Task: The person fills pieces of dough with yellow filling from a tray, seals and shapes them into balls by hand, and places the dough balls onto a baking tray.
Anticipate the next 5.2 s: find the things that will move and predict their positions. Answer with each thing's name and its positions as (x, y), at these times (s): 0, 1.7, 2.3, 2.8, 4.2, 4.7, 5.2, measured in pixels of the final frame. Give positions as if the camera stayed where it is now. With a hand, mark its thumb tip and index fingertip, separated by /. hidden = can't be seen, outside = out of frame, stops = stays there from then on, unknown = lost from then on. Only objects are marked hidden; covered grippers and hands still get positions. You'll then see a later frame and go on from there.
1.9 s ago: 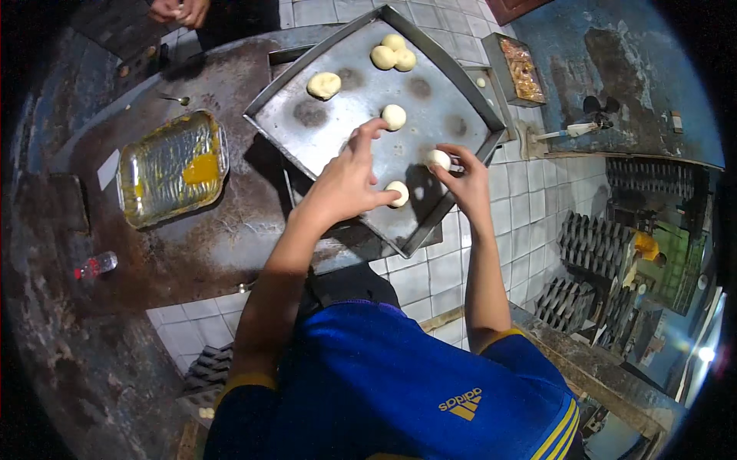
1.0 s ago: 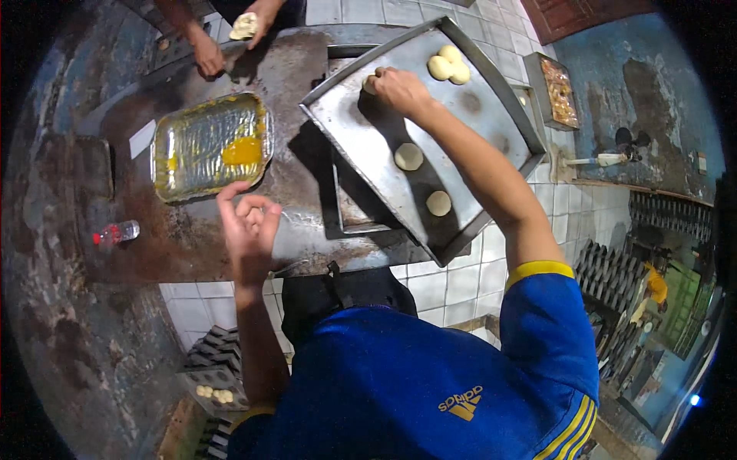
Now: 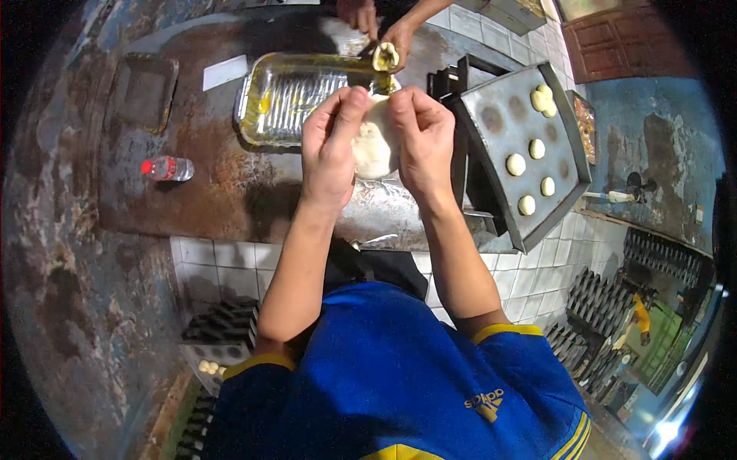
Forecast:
pale dough piece: (373, 140) (189, 232) (195, 213) (230, 168) (308, 175) (308, 179) (305, 171)
metal spoon: (373, 242) (278, 97) (272, 135) (237, 158) (361, 226) stops
left hand: (343, 95)/(366, 104) (211, 224)/(193, 222) (219, 204)/(205, 206) (256, 173)/(242, 159) (320, 180)/(325, 169) (310, 174)/(323, 154) (302, 161)/(314, 148)
right hand: (389, 92)/(380, 115) (294, 97)/(291, 92) (285, 132)/(281, 129) (283, 169)/(253, 155) (318, 199)/(311, 138) (326, 181)/(317, 160) (312, 192)/(308, 151)

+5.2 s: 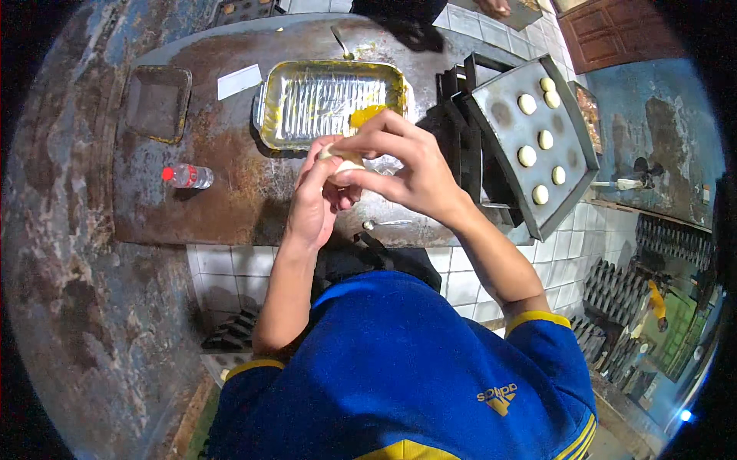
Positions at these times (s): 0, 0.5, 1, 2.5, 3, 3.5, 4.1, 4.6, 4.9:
pale dough piece: (343, 164) (342, 160) (352, 140) (609, 208) (540, 122) (520, 118) (500, 115) stops
pale dough piece: (552, 100) (552, 100) (552, 100) (552, 100) (552, 100) (552, 100) (548, 95) (546, 109) (551, 146)
left hand: (335, 157)/(345, 145) (336, 155)/(339, 140) (354, 138)/(338, 118) (619, 217)/(615, 168) (541, 128)/(534, 100) (493, 139)/(491, 96) (490, 140)/(490, 101) (489, 139)/(490, 102) (516, 123)/(504, 104)
right hand: (349, 185)/(344, 146) (359, 154)/(353, 143) (379, 142)/(368, 130) (597, 214)/(592, 182) (548, 135)/(546, 111) (488, 131)/(489, 102) (544, 91)/(546, 80) (558, 117)/(552, 111) (572, 153)/(562, 144)

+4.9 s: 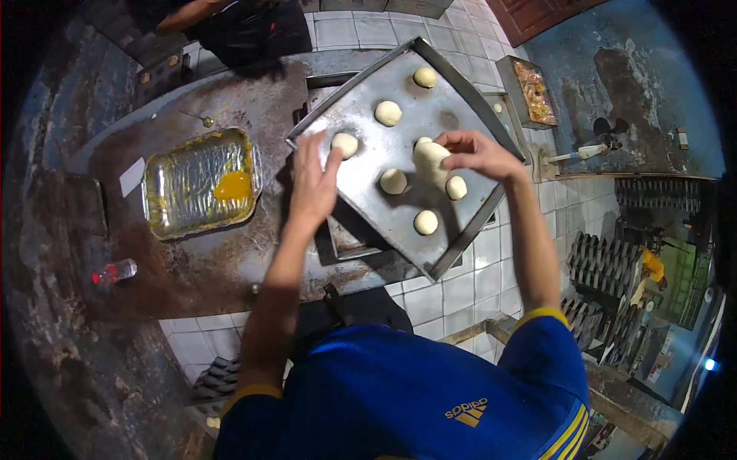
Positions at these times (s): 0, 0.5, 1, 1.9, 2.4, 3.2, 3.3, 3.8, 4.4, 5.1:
pale dough piece: (431, 159) (247, 204) (166, 245) (158, 292) (159, 313) (146, 289) (145, 285) (145, 290) (153, 316) (156, 310)
metal spoon: (257, 289) (257, 289) (257, 289) (228, 255) (174, 175) (120, 279) (120, 283) (166, 244) (167, 191) (180, 191)
left hand: (344, 156)/(333, 134) (163, 198)/(217, 191) (110, 241)/(128, 241) (164, 296)/(154, 286) (166, 317)/(147, 311) (148, 284)/(141, 278) (145, 283)/(136, 276) (147, 287)/(143, 281) (156, 311)/(149, 307) (162, 303)/(146, 299)
right hand: (444, 166)/(431, 156) (215, 192)/(227, 194) (116, 223)/(134, 239) (243, 259)/(240, 249) (190, 176)/(184, 171) (146, 271)/(135, 270) (151, 277)/(134, 277) (194, 246)/(182, 237) (169, 202)/(176, 203) (185, 180)/(189, 176)

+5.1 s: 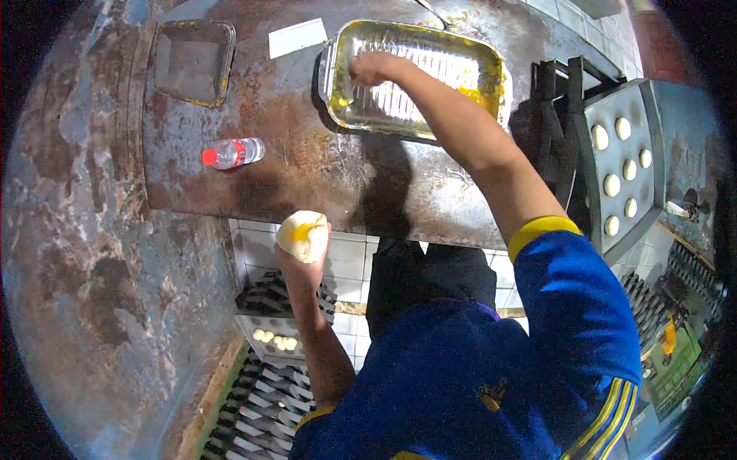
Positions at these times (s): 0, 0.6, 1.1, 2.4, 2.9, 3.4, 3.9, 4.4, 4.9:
pale dough piece: (303, 236) (306, 238) (314, 235) (493, 284) (532, 312) (519, 329) (473, 325) (472, 326) (537, 320)
metal spoon: (349, 90) (390, 120) (379, 124) hidden hidden hidden (455, 218) stops
left hand: (326, 229)/(298, 221) (329, 234)/(304, 224) (339, 235)/(320, 224) (497, 305)/(501, 262) (541, 325)/(539, 301) (509, 329)/(524, 296) (467, 336)/(482, 290) (471, 352)/(483, 301) (549, 337)/(554, 289)
right hand: (358, 79)/(360, 76) (404, 105)/(393, 100) (398, 126)/(390, 124) (514, 308)/(516, 285) (553, 327)/(553, 311) (523, 371)/(536, 353) (488, 366)/(502, 347) (489, 361)/(498, 340) (532, 353)/(565, 343)

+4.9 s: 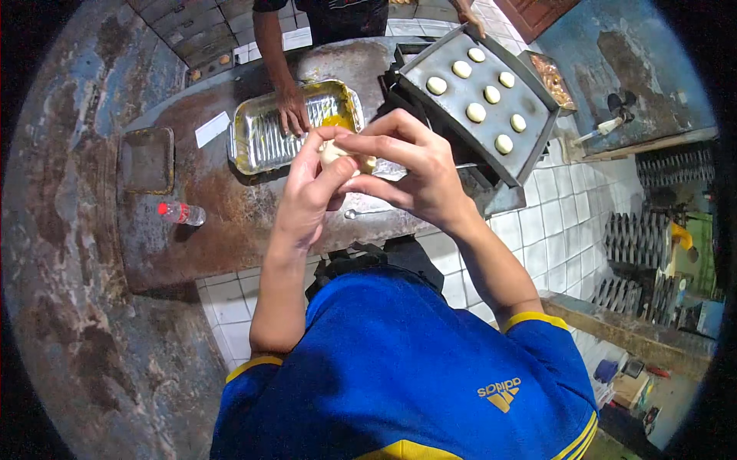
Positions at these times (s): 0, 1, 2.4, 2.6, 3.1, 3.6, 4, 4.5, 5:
pale dough piece: (342, 160) (549, 101) (516, 106) (566, 101) (566, 101) (566, 101) (566, 101) hidden hidden
pale dough piece: hidden hidden hidden hidden (476, 137) (482, 142) (459, 99) (353, 101) (302, 184)
left hand: (353, 160)/(350, 138) (577, 105)/(563, 66) (466, 108)/(447, 75) (455, 109)/(446, 95) (473, 123)/(471, 117) (478, 116)/(481, 125) (443, 76)/(454, 99) (326, 82)/(333, 83) (316, 188)/(309, 176)
right hand: (354, 185)/(346, 140) (555, 98)/(547, 81) (529, 96)/(532, 89) (582, 96)/(561, 86) (481, 148)/(478, 142) (486, 144)/(477, 143) (466, 111)/(464, 99) (360, 72)/(355, 82) (368, 200)/(370, 194)

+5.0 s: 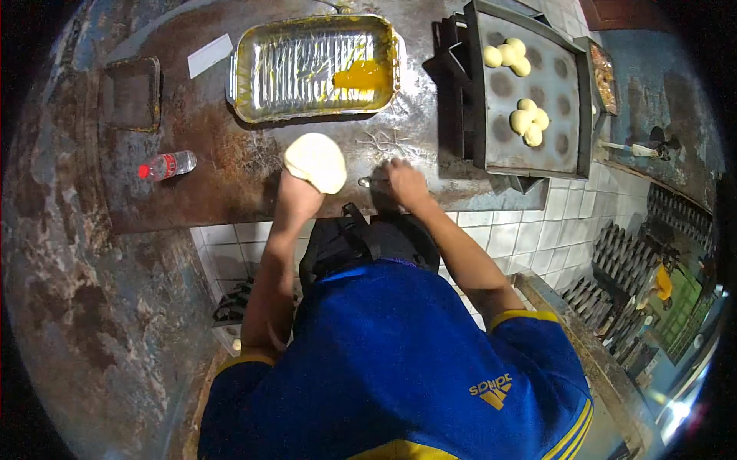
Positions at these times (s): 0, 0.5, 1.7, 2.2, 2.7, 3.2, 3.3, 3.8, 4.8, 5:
pale dough piece: (316, 162) (253, 175) (254, 176) (278, 144) (296, 137) (329, 162) (324, 169) (313, 160) (461, 170) (505, 166)
metal spoon: (378, 181) (356, 88) (340, 105) (295, 132) (379, 178) (383, 185) stops
left hand: (333, 171)/(326, 152) (261, 179)/(256, 166) (278, 178)/(268, 173) (294, 142)/(285, 130) (308, 147)/(301, 130) (350, 183)/(352, 137) (350, 193)/(354, 143) (312, 164)/(323, 141) (443, 151)/(448, 129) (502, 156)/(496, 132)
right hand: (386, 174)/(390, 165) (375, 104)/(367, 94) (343, 106)/(340, 94) (328, 152)/(298, 132) (379, 179)/(381, 165) (338, 202)/(319, 140) (333, 193)/(325, 150) (321, 216)/(296, 106) (466, 195)/(464, 154) (526, 167)/(514, 146)

